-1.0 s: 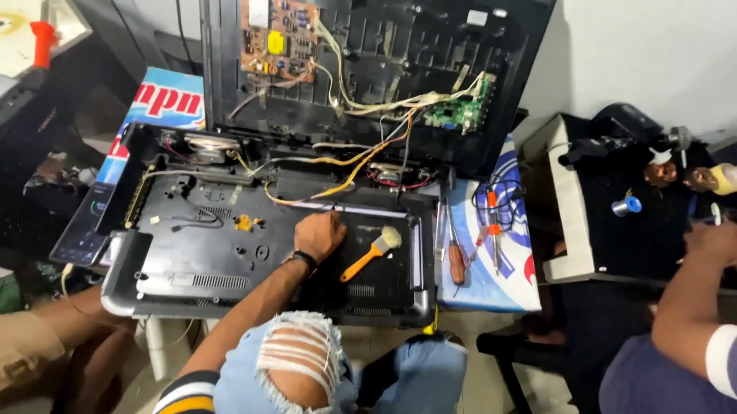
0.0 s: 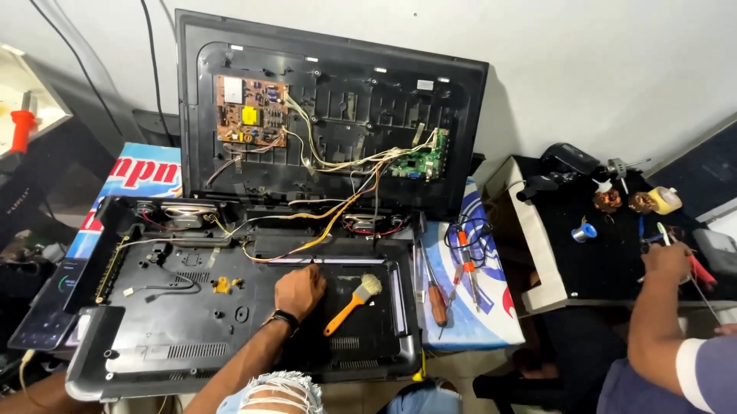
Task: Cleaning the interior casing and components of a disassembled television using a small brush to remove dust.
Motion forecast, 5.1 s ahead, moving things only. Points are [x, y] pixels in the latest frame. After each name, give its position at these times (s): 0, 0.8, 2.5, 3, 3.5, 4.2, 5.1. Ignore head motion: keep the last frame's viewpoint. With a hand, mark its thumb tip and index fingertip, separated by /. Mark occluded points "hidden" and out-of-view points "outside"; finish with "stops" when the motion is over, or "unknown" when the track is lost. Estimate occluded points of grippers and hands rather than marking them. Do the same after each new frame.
small paintbrush with orange handle: [354, 302] [354, 302] [354, 302] [354, 302] [358, 314] stops
left hand: [322, 281]/[314, 285] [319, 283]/[310, 285] [320, 281]/[311, 283] [321, 282]/[311, 287] [325, 283]/[313, 290] [332, 285]/[317, 290] [337, 290]/[324, 294]
right hand: [674, 278]/[690, 271] [650, 256]/[667, 252] outside [348, 330]/[353, 306] [336, 324]/[346, 321] [352, 323]/[359, 318] [349, 327]/[356, 322]

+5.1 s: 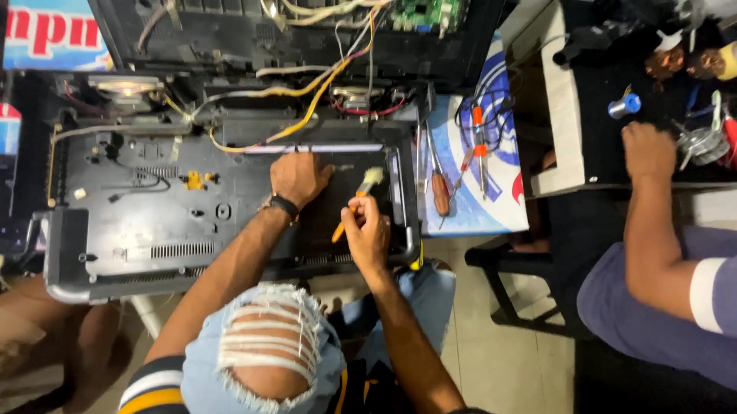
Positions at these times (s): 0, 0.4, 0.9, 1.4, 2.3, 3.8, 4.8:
left hand: [328, 170]/[314, 175] [327, 165]/[318, 174] [335, 167]/[323, 175] [335, 168]/[325, 174] [343, 169]/[329, 173] stops

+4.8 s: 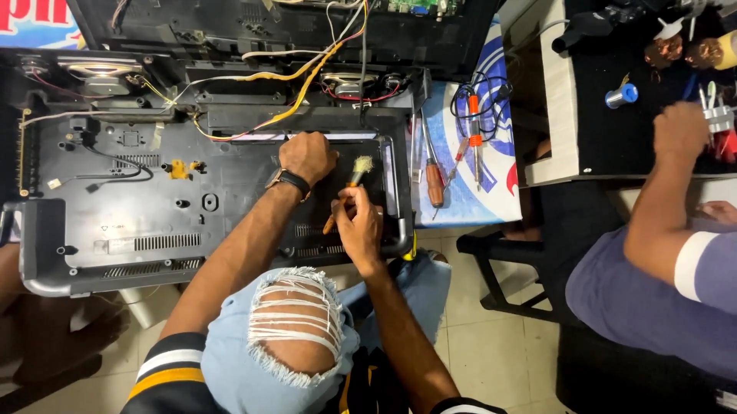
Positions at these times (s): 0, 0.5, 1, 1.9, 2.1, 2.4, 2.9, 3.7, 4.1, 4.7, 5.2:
left hand: [334, 153]/[319, 157] [329, 157]/[318, 158] [335, 153]/[319, 156] [316, 151]/[310, 156] [308, 152]/[301, 157] [313, 159]/[301, 162] [311, 161]/[304, 168] [308, 150]/[307, 149] [318, 146]/[314, 150] [329, 158]/[315, 166] [329, 160]/[316, 166]

